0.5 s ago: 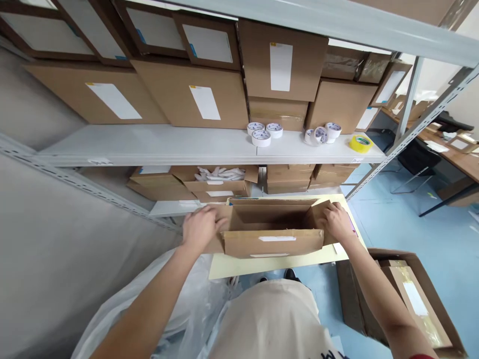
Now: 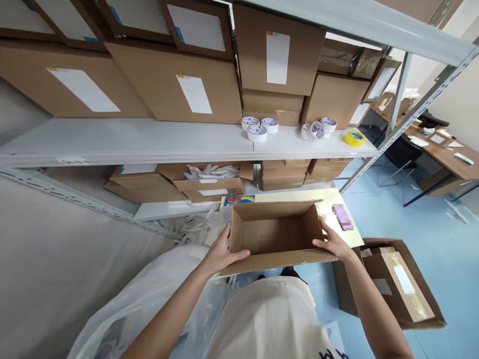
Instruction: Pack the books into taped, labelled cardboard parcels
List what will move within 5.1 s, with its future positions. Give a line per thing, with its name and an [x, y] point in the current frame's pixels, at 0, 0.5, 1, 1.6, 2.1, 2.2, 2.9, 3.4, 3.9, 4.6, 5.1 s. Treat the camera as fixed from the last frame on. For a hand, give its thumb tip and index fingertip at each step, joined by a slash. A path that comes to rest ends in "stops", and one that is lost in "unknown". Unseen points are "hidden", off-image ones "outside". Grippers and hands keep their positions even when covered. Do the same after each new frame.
brown cardboard box with white labels: [278, 234] [294, 230] [300, 228] [296, 224] [293, 221] [293, 221] [297, 224] [291, 224] [292, 228] [289, 228] [291, 217]
blue book with translucent wrap: [237, 202] [237, 202] [237, 202] [235, 214] [236, 212] [237, 212] [206, 204] [222, 179] [310, 209] [293, 223] [282, 217]
right hand: [311, 239]/[316, 216] [322, 238]/[329, 211] [265, 278]/[243, 239] [266, 277]/[248, 244] [263, 279]/[248, 247] [264, 279]/[248, 247] [263, 276]/[245, 239] [317, 232]/[329, 206] [319, 232]/[329, 208] [320, 232]/[329, 209] [343, 211]/[346, 205]

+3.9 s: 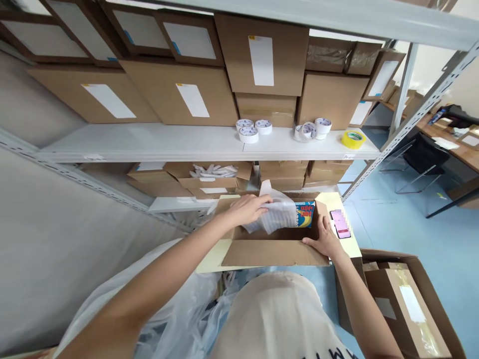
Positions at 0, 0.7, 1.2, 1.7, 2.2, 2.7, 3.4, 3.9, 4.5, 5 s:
brown cardboard box with white labels: [275, 231] [273, 231] [274, 220] [269, 216] [265, 216] [266, 218] [266, 220] [263, 216] [265, 214] [244, 212]
blue book with translucent wrap: [281, 213] [270, 226] [253, 219] [253, 219] [253, 219] [253, 219] [253, 219] [253, 219] hidden hidden
left hand: [265, 209]/[271, 205] [275, 236]/[277, 214] [215, 225]/[200, 221] [224, 224]/[222, 218] [224, 222]/[217, 218] [218, 231]/[233, 223] [203, 268]/[227, 230] [231, 225]/[230, 223] [228, 215]/[220, 205] [234, 219]/[228, 201]
right hand: [303, 238]/[319, 214] [304, 238]/[318, 214] [332, 218]/[340, 211] [310, 221]/[314, 215] [307, 212]/[309, 196] [299, 204]/[299, 190] [308, 241]/[305, 221] [298, 211]/[301, 209] [299, 192]/[306, 174] [271, 210]/[270, 196]

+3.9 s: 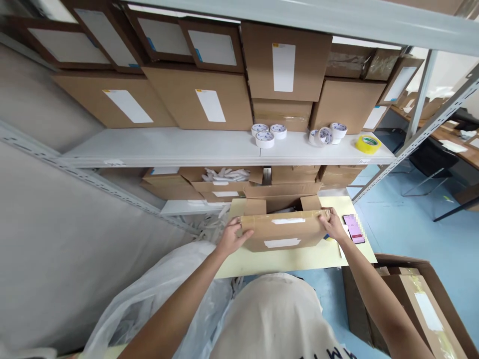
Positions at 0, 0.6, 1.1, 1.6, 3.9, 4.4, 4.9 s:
brown cardboard box with white labels: [283, 221] [285, 219] [263, 217] [257, 215] [283, 220] stops
orange and blue tape dispenser: [327, 235] [327, 235] [327, 235] [330, 213] [301, 204] [293, 206] [295, 206]
left hand: [252, 230]/[250, 228] [248, 221]/[239, 210] [254, 224]/[247, 206] [276, 232]/[255, 204] [250, 197]/[247, 204] [249, 210]/[246, 208] [268, 235]/[257, 196]
right hand: [317, 216]/[319, 214] [318, 198]/[323, 180] [290, 215]/[287, 201] [323, 225]/[330, 217] [306, 197]/[316, 206] [302, 200]/[312, 209] [304, 205]/[308, 208]

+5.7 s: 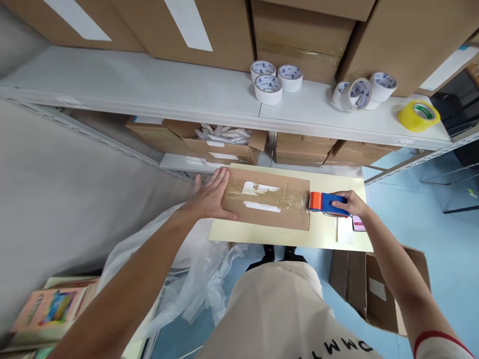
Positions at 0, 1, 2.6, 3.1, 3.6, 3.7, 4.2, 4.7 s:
brown cardboard box with white labels: [263, 199] [250, 194] [249, 194] [250, 215] [249, 204] [249, 204] [279, 198] [294, 195]
orange and blue tape dispenser: [328, 203] hidden [321, 219] [321, 219] [321, 219] [321, 219] [318, 219] [324, 233]
left hand: [238, 214]/[230, 171] [302, 225]/[298, 208] unknown

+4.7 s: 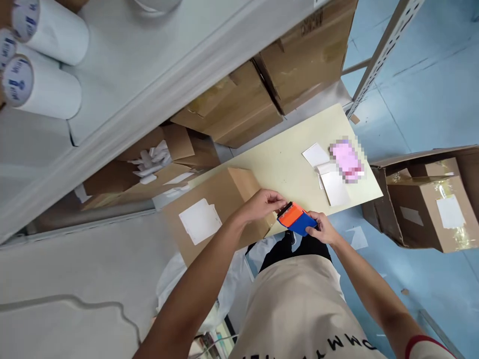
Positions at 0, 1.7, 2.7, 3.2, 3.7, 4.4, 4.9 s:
brown cardboard box with white labels: [213, 214] hidden [227, 230] [227, 226] [219, 204] [218, 209] [216, 203]
orange and blue tape dispenser: [297, 219] [273, 224] [260, 178] [311, 256] [277, 174] [301, 241] [291, 214]
right hand: [304, 229]/[303, 226] [278, 210]/[271, 218] [268, 187]/[258, 168] [319, 270]/[311, 241] [277, 177]/[273, 165] [305, 252]/[299, 225] unknown

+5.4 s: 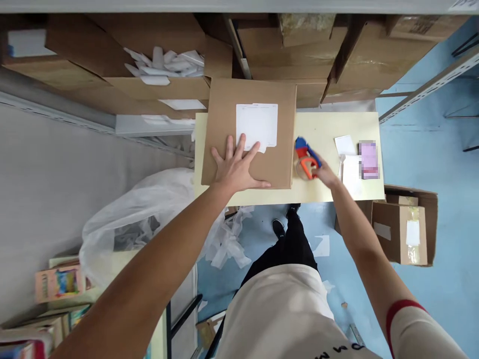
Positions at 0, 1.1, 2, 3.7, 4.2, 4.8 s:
brown cardboard box with white labels: [249, 135] [231, 126] [233, 150] [221, 149] [221, 149] [232, 157]
orange and blue tape dispenser: [307, 159] [300, 151] [280, 235] outside outside outside
left hand: [270, 185]/[257, 142] [269, 185]/[254, 146] [275, 190]/[270, 155] outside [208, 91]/[188, 68] [174, 186]/[192, 180]
right hand: [311, 173]/[308, 152] [301, 163]/[300, 146] [290, 230]/[272, 222] outside [308, 125]/[311, 96] [285, 188]/[280, 172]

